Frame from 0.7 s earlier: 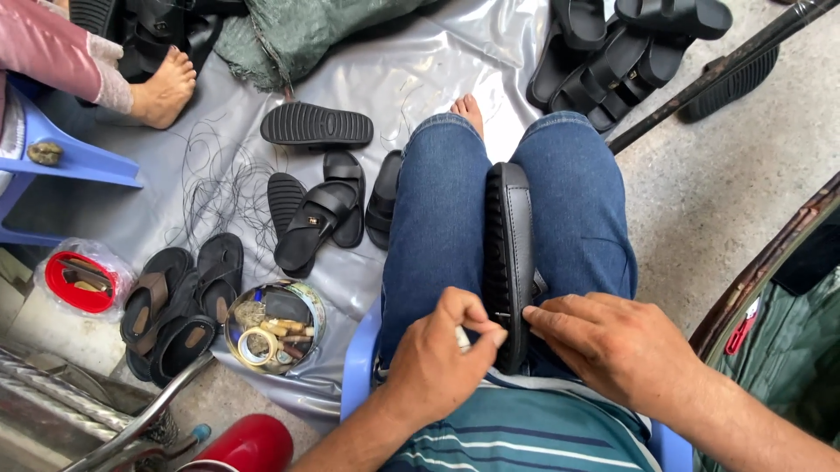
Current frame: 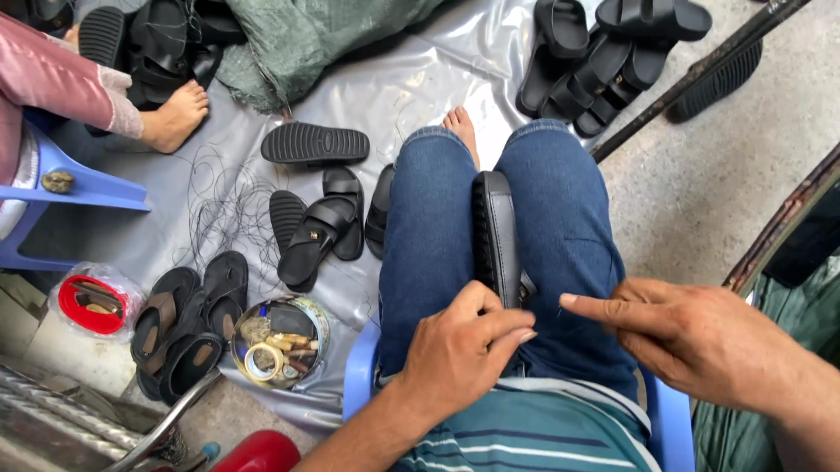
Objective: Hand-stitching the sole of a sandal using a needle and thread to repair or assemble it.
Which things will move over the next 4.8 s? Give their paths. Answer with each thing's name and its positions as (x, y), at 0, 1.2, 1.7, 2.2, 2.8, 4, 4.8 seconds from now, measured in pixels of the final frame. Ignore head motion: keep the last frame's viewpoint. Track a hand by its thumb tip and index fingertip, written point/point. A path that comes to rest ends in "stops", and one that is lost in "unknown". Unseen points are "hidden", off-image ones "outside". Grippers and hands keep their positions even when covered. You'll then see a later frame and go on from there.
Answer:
metal stitching needle: hidden (535, 320) (526, 309) (532, 311) hidden (509, 315) (532, 312)
thin black thread: (549, 319) hidden hidden (482, 319) hidden hidden hidden
left hand: (528, 340)/(530, 323) (464, 342)/(477, 318) (498, 363)/(490, 312) (360, 287)/(364, 299) (511, 347)/(490, 321) (477, 352)/(483, 338) (483, 334)/(525, 299)
right hand: (621, 337)/(561, 296) (542, 329)/(535, 305) (526, 316)/(520, 309) (566, 334)/(523, 307) (561, 321)/(510, 305) (552, 334)/(529, 313) (588, 350)/(535, 304)

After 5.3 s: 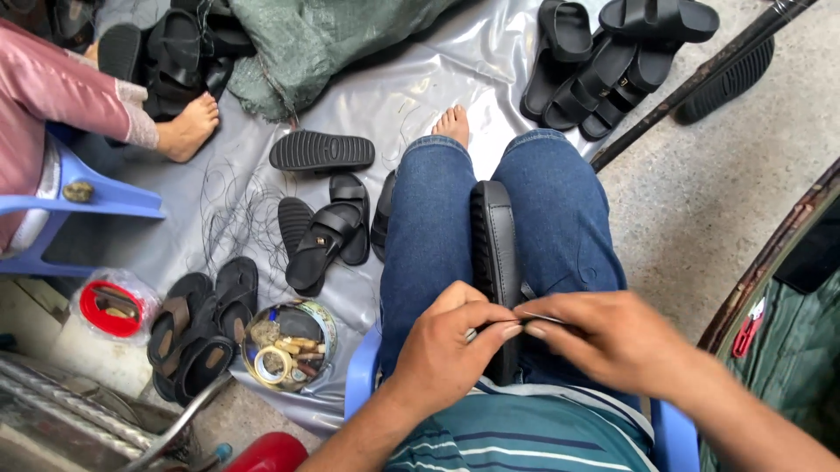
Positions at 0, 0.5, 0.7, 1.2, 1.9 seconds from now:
metal stitching needle: (541, 317) (532, 320) (529, 321) (520, 325) (526, 312)
left hand: (513, 329)/(515, 322) (504, 367)/(506, 359) (494, 370)/(499, 362) (424, 423)/(433, 437) (369, 298)/(377, 297)
right hand: (542, 340)/(526, 312) (537, 346)/(534, 346) (642, 292)/(641, 290) (516, 321)/(513, 314) (548, 343)/(513, 313)

